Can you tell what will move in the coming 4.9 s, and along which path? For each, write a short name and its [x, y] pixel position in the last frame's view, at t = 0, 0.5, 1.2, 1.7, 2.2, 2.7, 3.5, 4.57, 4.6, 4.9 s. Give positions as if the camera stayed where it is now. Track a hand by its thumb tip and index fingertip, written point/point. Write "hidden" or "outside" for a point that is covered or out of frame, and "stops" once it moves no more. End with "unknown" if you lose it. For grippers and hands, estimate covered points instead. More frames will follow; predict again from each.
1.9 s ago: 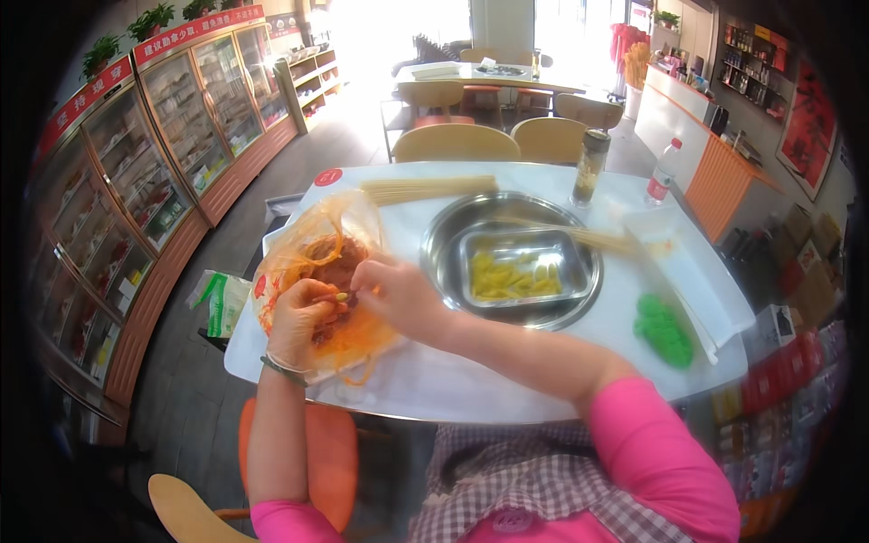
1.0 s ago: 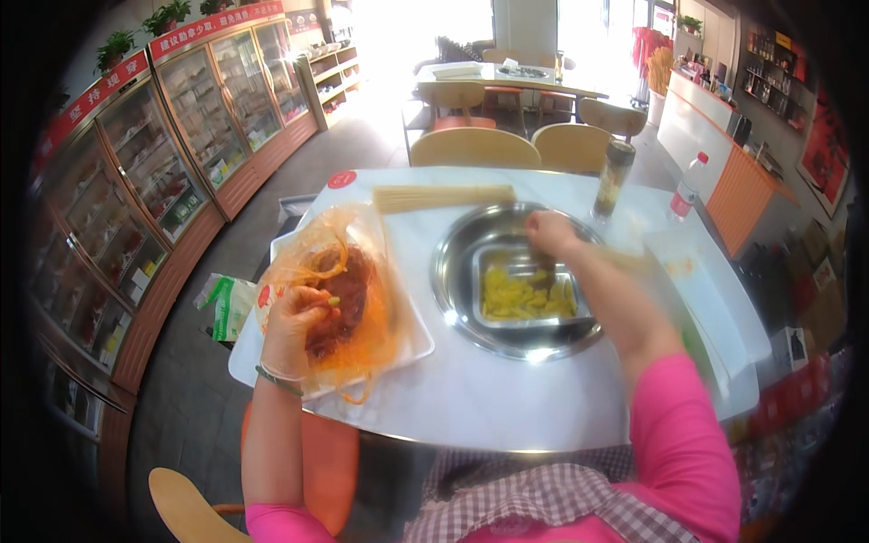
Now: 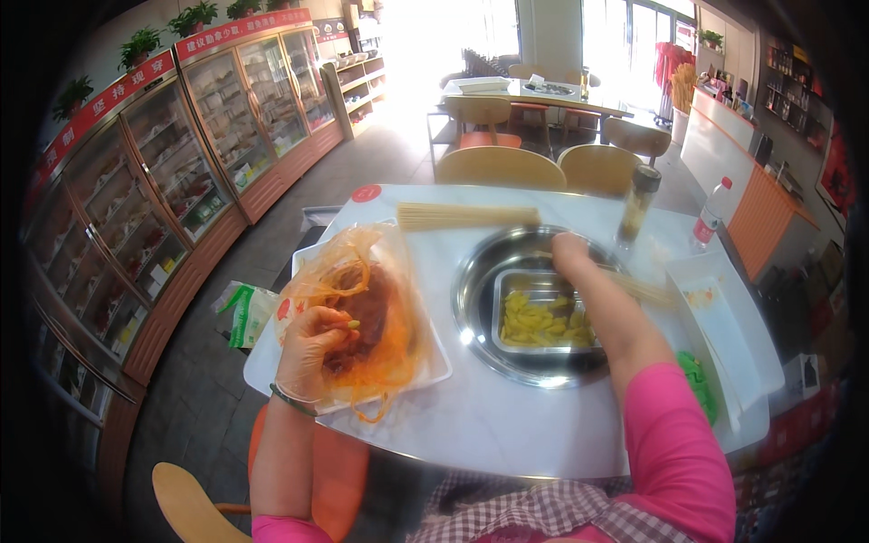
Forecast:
meat-wrapped yellow-green pepper: [350, 326] [349, 322] [340, 329] [356, 329] [359, 331] [360, 328] [373, 331] [391, 339] stops
pair of thin bamboo skewers: hidden [586, 248] [604, 222] [630, 273] [648, 302] [613, 347] [520, 434] [478, 428] stops
left hand: [344, 329]/[343, 320] [342, 327]/[342, 317] [334, 336]/[331, 326] [349, 334]/[345, 326] [353, 333]/[350, 325] [352, 334]/[350, 326] [365, 337]/[366, 330] [381, 343]/[385, 336] stops
right hand: [560, 254]/[558, 252] [558, 237]/[557, 231] [590, 174]/[586, 176] [633, 224]/[617, 213] [659, 254]/[641, 236] [645, 266]/[623, 248] [473, 368]/[451, 360] [430, 384]/[415, 382] stops

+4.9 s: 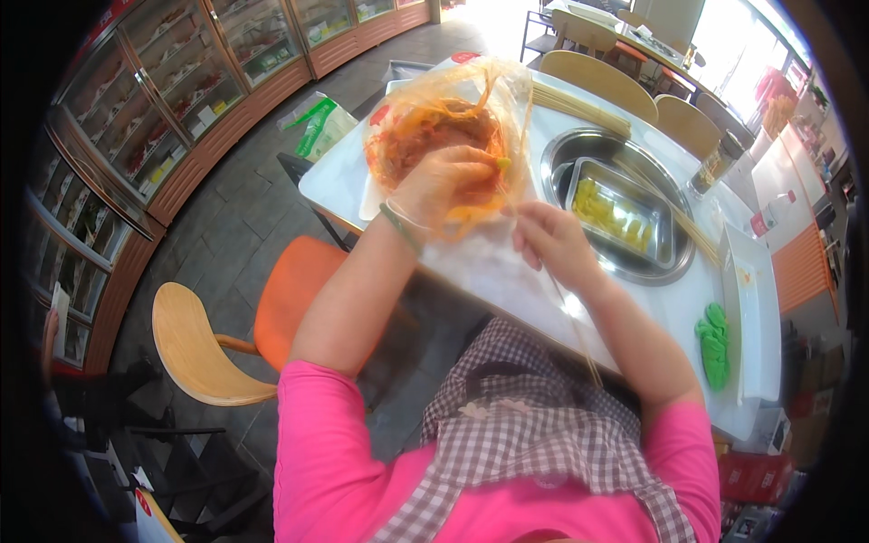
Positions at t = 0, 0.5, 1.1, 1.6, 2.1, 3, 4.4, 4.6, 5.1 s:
pair of thin bamboo skewers: [554, 281] [558, 284] [549, 286] [547, 285] [547, 285] [545, 283] [533, 278] stops
left hand: [487, 166]/[494, 162] [487, 167]/[498, 168] [490, 172]/[503, 165] [483, 177]/[497, 168] [482, 181]/[496, 170] [479, 163]/[486, 167] [468, 163]/[485, 161] [467, 161]/[484, 158] [476, 154]/[491, 152]
right hand: [521, 221]/[504, 217] [521, 220]/[505, 216] [521, 214]/[505, 210] [517, 217]/[501, 215] [516, 214]/[499, 210] [513, 216]/[496, 214] [502, 206]/[490, 216] [498, 199]/[482, 206] [503, 207]/[492, 217]

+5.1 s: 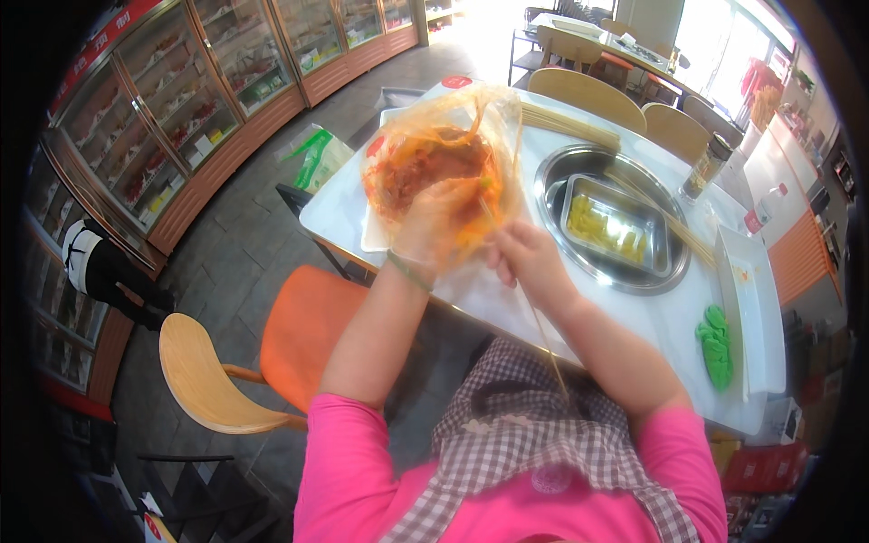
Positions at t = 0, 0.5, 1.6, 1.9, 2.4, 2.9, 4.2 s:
meat-wrapped yellow-green pepper: [482, 186] [497, 192] [748, 244] [726, 264] [739, 261] [739, 261] hidden
pair of thin bamboo skewers: [528, 300] [531, 300] [753, 309] [736, 319] [743, 301] hidden hidden
left hand: [470, 182]/[484, 179] [479, 182]/[491, 178] [632, 194]/[638, 203] [632, 205]/[636, 214] [613, 199]/[619, 205] [605, 188]/[613, 192] [610, 182]/[614, 182]
right hand: [499, 231]/[489, 241] [502, 213]/[486, 226] [746, 255]/[747, 256] [730, 278]/[734, 275] [734, 315]/[739, 309] [734, 292]/[744, 280] [617, 233]/[617, 226]

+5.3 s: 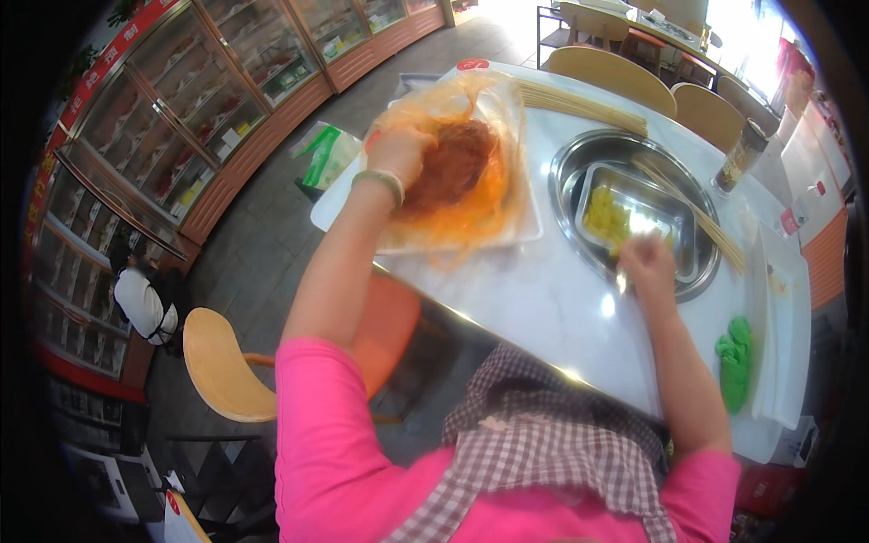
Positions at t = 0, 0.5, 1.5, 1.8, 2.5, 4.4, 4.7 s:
left hand: [421, 154]/[426, 148] [427, 147]/[431, 144] [388, 174]/[402, 164] [394, 172]/[408, 161] [415, 150]/[423, 145] [401, 173]/[411, 164] [406, 163]/[408, 157]

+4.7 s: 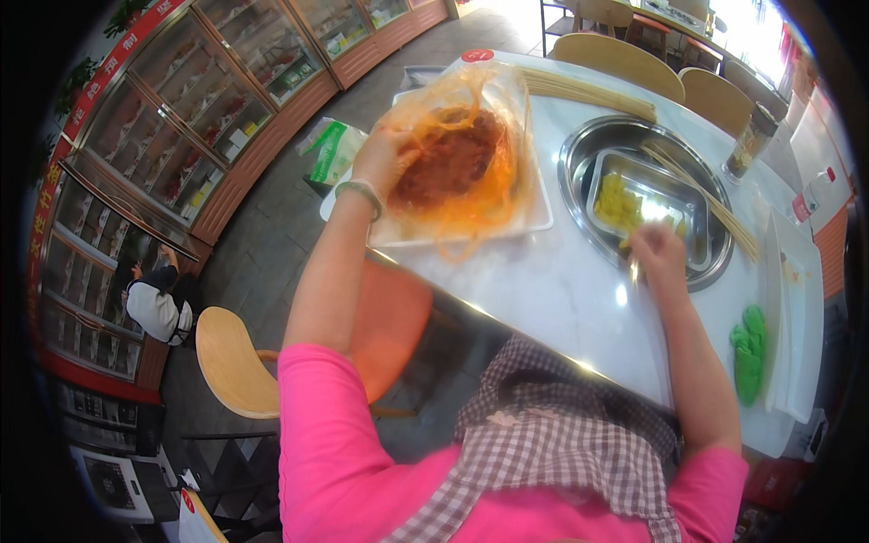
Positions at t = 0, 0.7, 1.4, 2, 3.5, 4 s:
yellow-green pickled pepper: [626, 243] [626, 242] [623, 244] [468, 169] stops
red marinated meat slice: hidden [403, 150] [428, 159] [451, 173] [461, 172] [462, 177]
left hand: [413, 155]/[415, 149] [409, 138]/[410, 138] [416, 133]/[426, 130] [454, 148]/[464, 151] [462, 170]/[468, 166] [469, 180]/[470, 172]

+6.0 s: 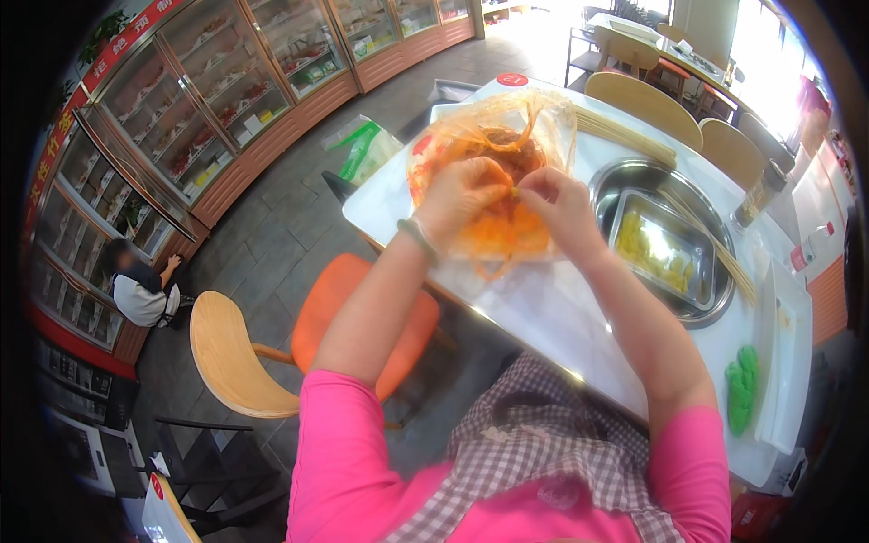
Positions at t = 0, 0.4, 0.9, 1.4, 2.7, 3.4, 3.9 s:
left hand: [507, 189]/[507, 188] [509, 191]/[512, 182] [513, 196]/[512, 179] [505, 203]/[502, 192] [500, 197]/[512, 159] [504, 193]/[522, 147] [497, 199]/[508, 169]

